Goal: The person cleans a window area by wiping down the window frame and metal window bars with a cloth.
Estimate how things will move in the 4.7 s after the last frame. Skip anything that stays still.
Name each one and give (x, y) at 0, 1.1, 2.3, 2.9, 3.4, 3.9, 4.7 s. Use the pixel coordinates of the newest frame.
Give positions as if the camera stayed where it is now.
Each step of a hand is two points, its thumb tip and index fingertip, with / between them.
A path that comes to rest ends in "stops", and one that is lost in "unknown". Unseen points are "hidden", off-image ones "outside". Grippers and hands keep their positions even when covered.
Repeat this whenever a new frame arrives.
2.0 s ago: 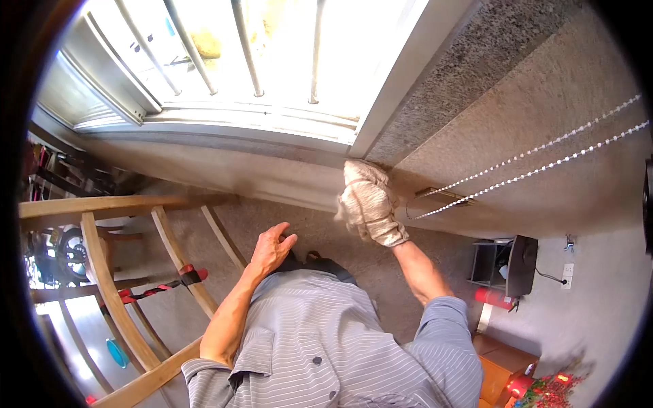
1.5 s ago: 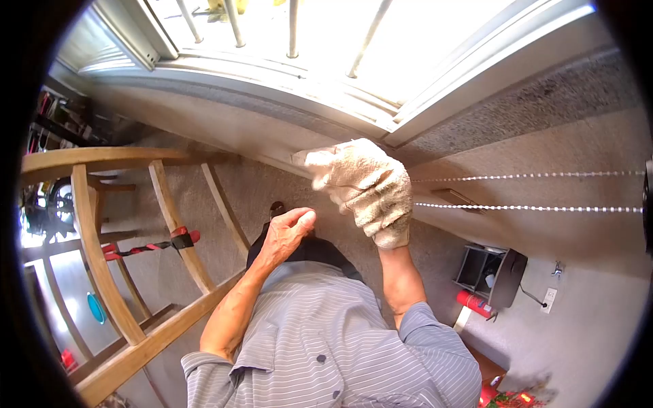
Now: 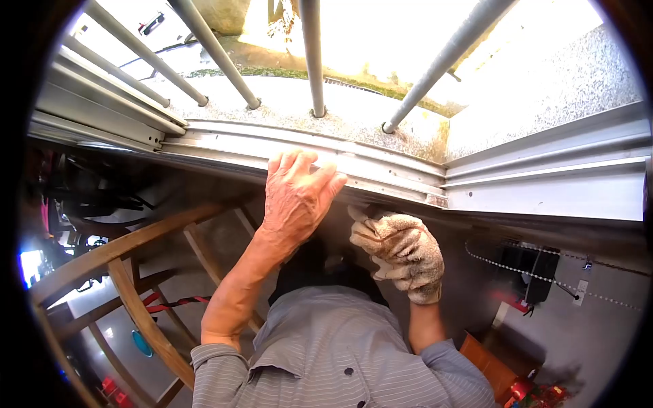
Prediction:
beige cloth with brown stripes: (403, 251) (407, 253) (419, 258) (416, 254) (407, 251) (403, 250) (397, 250)
left hand: (342, 179)/(335, 165) (328, 128)/(320, 109) (345, 119)/(341, 124) (353, 156)/(344, 155) (364, 160)/(352, 167) (356, 157)/(350, 163) (298, 155)/(294, 148)
right hand: (404, 237)/(394, 219) (412, 235)/(393, 228) (422, 263)/(397, 231) (413, 255)/(395, 227) (412, 222)/(394, 224) (397, 228)/(381, 226) (399, 227)/(377, 227)

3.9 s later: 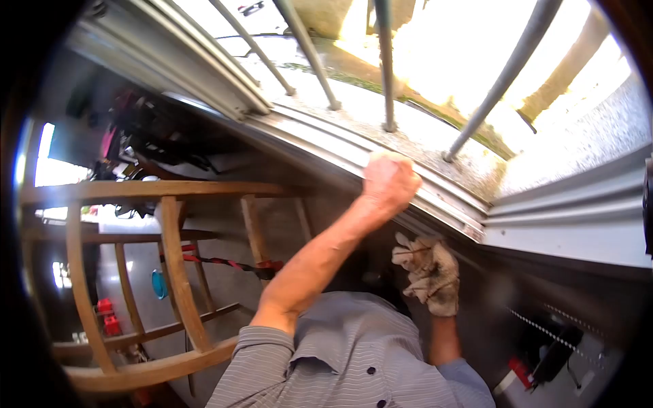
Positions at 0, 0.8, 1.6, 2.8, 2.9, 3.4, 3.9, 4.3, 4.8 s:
beige cloth with brown stripes: (431, 271) (425, 270) (398, 263) (358, 232) (361, 235) (385, 261) (411, 297) (428, 300) (431, 300)
left hand: (411, 173)/(405, 177) (361, 157)/(359, 150) (356, 170)/(350, 159) (265, 118)/(263, 113) (274, 111)/(273, 107) (317, 158)/(344, 170) (292, 169)/(314, 180) (295, 206)/(311, 214) (298, 235)/(312, 242)
right hand: (431, 249)/(418, 243) (433, 249)/(415, 244) (397, 265)/(391, 253) (354, 224)/(350, 221) (356, 225)/(352, 225) (366, 259)/(375, 243) (426, 282)/(405, 271) (443, 290)/(426, 281) (423, 295)/(429, 280)

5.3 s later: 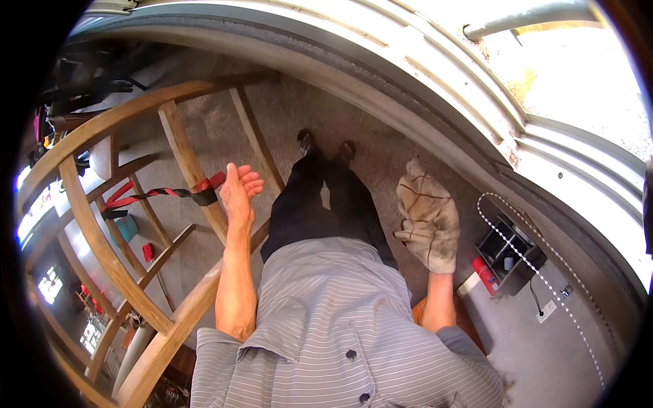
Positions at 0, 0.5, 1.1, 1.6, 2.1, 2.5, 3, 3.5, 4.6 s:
beige cloth with brown stripes: (428, 219) (425, 217) (417, 220) (412, 215) (412, 206) (409, 178) (415, 167) (419, 157) outside
left hand: (230, 165)/(249, 169) (225, 162)/(244, 167) (228, 181)/(244, 184) (237, 189)/(249, 192) (234, 156)/(247, 159) (223, 45)/(232, 37) outside outside (279, 56)/(306, 53)
right hand: (427, 218)/(427, 194) (429, 207)/(425, 184) (424, 208)/(415, 183) (423, 211)/(410, 195) (403, 211)/(405, 180) (385, 163)/(388, 142) (418, 148)/(404, 118) (400, 155)/(386, 135) outside

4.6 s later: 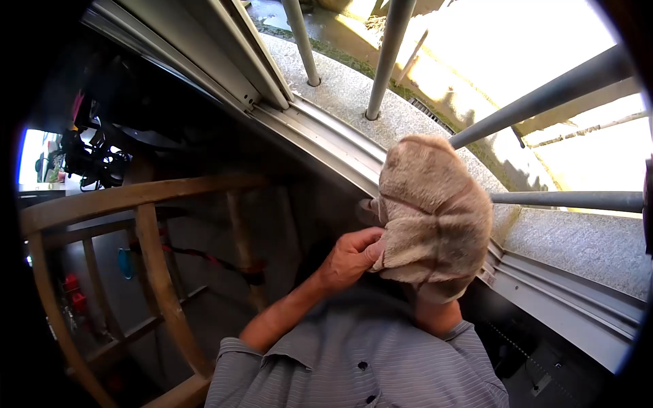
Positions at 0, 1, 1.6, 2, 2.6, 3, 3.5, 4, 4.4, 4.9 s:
beige cloth with brown stripes: (432, 216) (412, 208) (407, 227) (428, 246) (473, 298) (468, 289) stops
left hand: (385, 244)/(393, 237) (369, 155)/(359, 158) (378, 172)/(373, 164) (411, 194)/(407, 190) (476, 247)/(473, 240) (431, 191)/(426, 186) (428, 201)/(428, 192) (445, 201)/(427, 196) (449, 219)/(452, 207) (447, 214)/(452, 210)
right hand: (415, 224)/(427, 178) (397, 214)/(400, 185) (375, 235)/(380, 205) (408, 232)/(417, 215) (456, 280)/(484, 265) (459, 279)/(485, 263) (463, 288)/(487, 271) stops

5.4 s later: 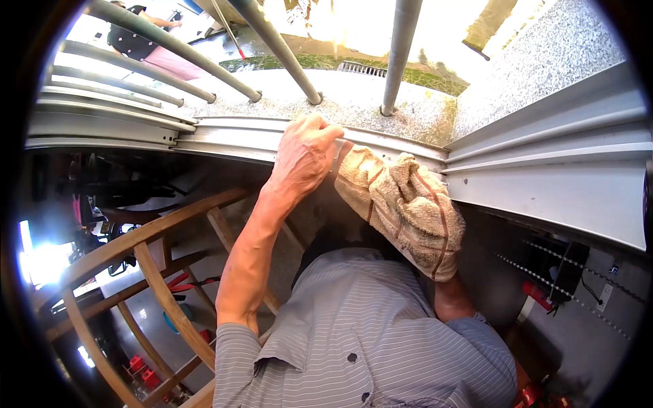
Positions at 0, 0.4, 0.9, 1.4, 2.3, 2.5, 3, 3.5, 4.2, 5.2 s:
beige cloth with brown stripes: (403, 208) (404, 207) (403, 205) (401, 210) (403, 215) (401, 213) (397, 207) (398, 209) (388, 208) (313, 231)
left hand: (333, 140)/(340, 133) (331, 143)/(334, 132) (323, 143)/(330, 129) (353, 182)/(338, 157) (384, 113)/(391, 111) (379, 118)/(384, 118) (306, 39)/(321, 48) (372, 21)/(367, 2) (361, 14)/(357, 26) (305, 240)/(304, 228)
right hand: (394, 210)/(406, 181) (398, 211)/(409, 182) (392, 206)/(401, 177) (378, 204)/(386, 175) (387, 210)/(396, 182) (387, 210)/(394, 184) (381, 205)/(388, 179) (382, 202)/(387, 177) (352, 189)/(355, 166) (302, 251)/(289, 218)

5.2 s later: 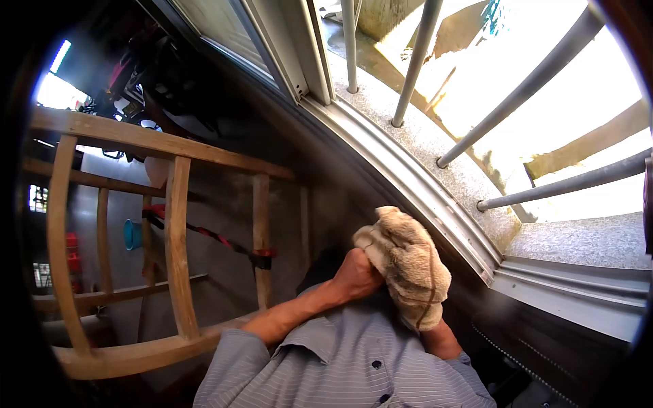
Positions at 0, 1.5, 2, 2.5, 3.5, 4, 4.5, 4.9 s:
beige cloth with brown stripes: (406, 265) (296, 11) outside (543, 3) (431, 68) (432, 68) (441, 73) (442, 76)
left hand: (390, 268)/(395, 258) outside outside unknown
right hand: (387, 277)/(398, 245) (376, 224)/(388, 204) (395, 231)/(408, 213) (418, 237)/(431, 225) (591, 45)/(593, 38) (612, 82)/(595, 73) (557, 103)/(550, 112) (584, 147)/(579, 138)

